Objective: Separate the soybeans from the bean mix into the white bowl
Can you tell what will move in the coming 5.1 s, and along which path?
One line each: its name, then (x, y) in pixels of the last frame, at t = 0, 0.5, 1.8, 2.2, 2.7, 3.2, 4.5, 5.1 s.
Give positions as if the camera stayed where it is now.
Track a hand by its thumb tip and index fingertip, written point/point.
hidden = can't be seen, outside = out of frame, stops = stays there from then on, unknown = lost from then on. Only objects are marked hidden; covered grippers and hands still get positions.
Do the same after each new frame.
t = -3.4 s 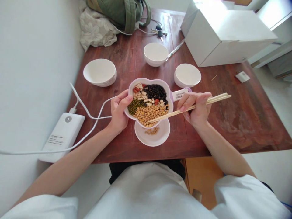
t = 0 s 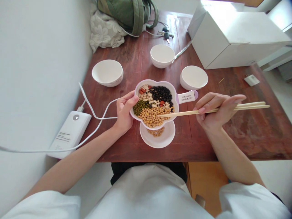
pair of wooden chopsticks: (213, 111) (203, 114) (197, 114) stops
right hand: (237, 95)/(200, 117) (221, 102)/(189, 119) (219, 99)/(189, 118) stops

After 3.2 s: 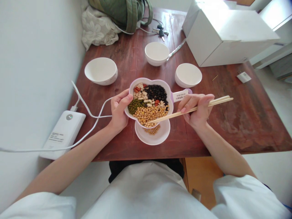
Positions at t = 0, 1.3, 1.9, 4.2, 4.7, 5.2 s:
pair of wooden chopsticks: (190, 110) (190, 110) (190, 110) hidden (207, 116) (207, 112)

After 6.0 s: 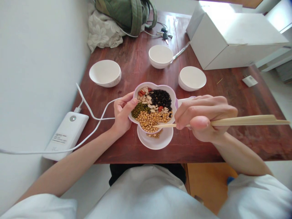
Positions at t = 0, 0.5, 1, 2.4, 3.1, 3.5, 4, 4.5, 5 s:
pair of wooden chopsticks: (220, 122) (225, 126) (224, 125) (226, 128) (219, 123) (216, 118) (211, 115) (217, 116) (211, 118)
right hand: (193, 127)/(185, 132) (205, 134)/(189, 135) (209, 133)/(190, 135) (224, 145)/(197, 138) (233, 135)/(195, 135) (245, 120)/(198, 129) (206, 121)/(184, 129) (222, 121)/(190, 130) (203, 123)/(181, 129)

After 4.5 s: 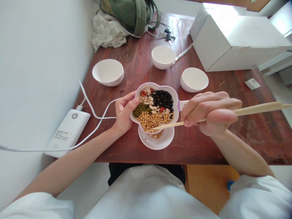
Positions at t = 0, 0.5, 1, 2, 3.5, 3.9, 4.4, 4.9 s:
pair of wooden chopsticks: (220, 116) (214, 118) (216, 117) (223, 118) (217, 118) (216, 113) (212, 116) (215, 116)
right hand: (226, 121)/(192, 130) (207, 123)/(183, 130) (217, 121)/(188, 131) (233, 117)/(191, 131) (229, 120)/(188, 131) (234, 102)/(195, 125) (209, 114)/(184, 129) (214, 114)/(187, 130)

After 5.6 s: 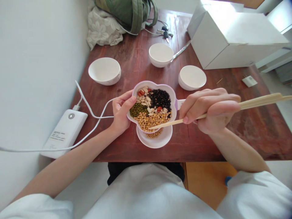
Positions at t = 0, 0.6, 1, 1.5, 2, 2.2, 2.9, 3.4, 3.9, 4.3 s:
pair of wooden chopsticks: (220, 112) (210, 115) (212, 111) (217, 112) (212, 112) (216, 112) (219, 111) (215, 116) (213, 113) (212, 114)
right hand: (226, 105)/(191, 127) (208, 114)/(183, 128) (216, 109)/(187, 129) (218, 107)/(186, 124) (208, 108)/(182, 127) (215, 110)/(185, 128) (234, 102)/(193, 127) (212, 116)/(184, 128) (213, 111)/(185, 129) (212, 113)/(184, 127)

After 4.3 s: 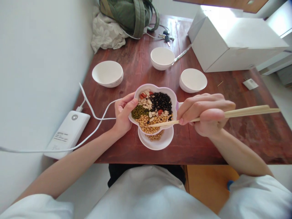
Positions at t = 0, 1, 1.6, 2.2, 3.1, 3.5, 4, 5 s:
right hand: (212, 116)/(185, 129) (218, 112)/(189, 128) (213, 113)/(186, 129) (210, 113)/(181, 125) (211, 124)/(184, 133) (220, 122)/(187, 133) (227, 124)/(190, 135) (206, 122)/(184, 130)

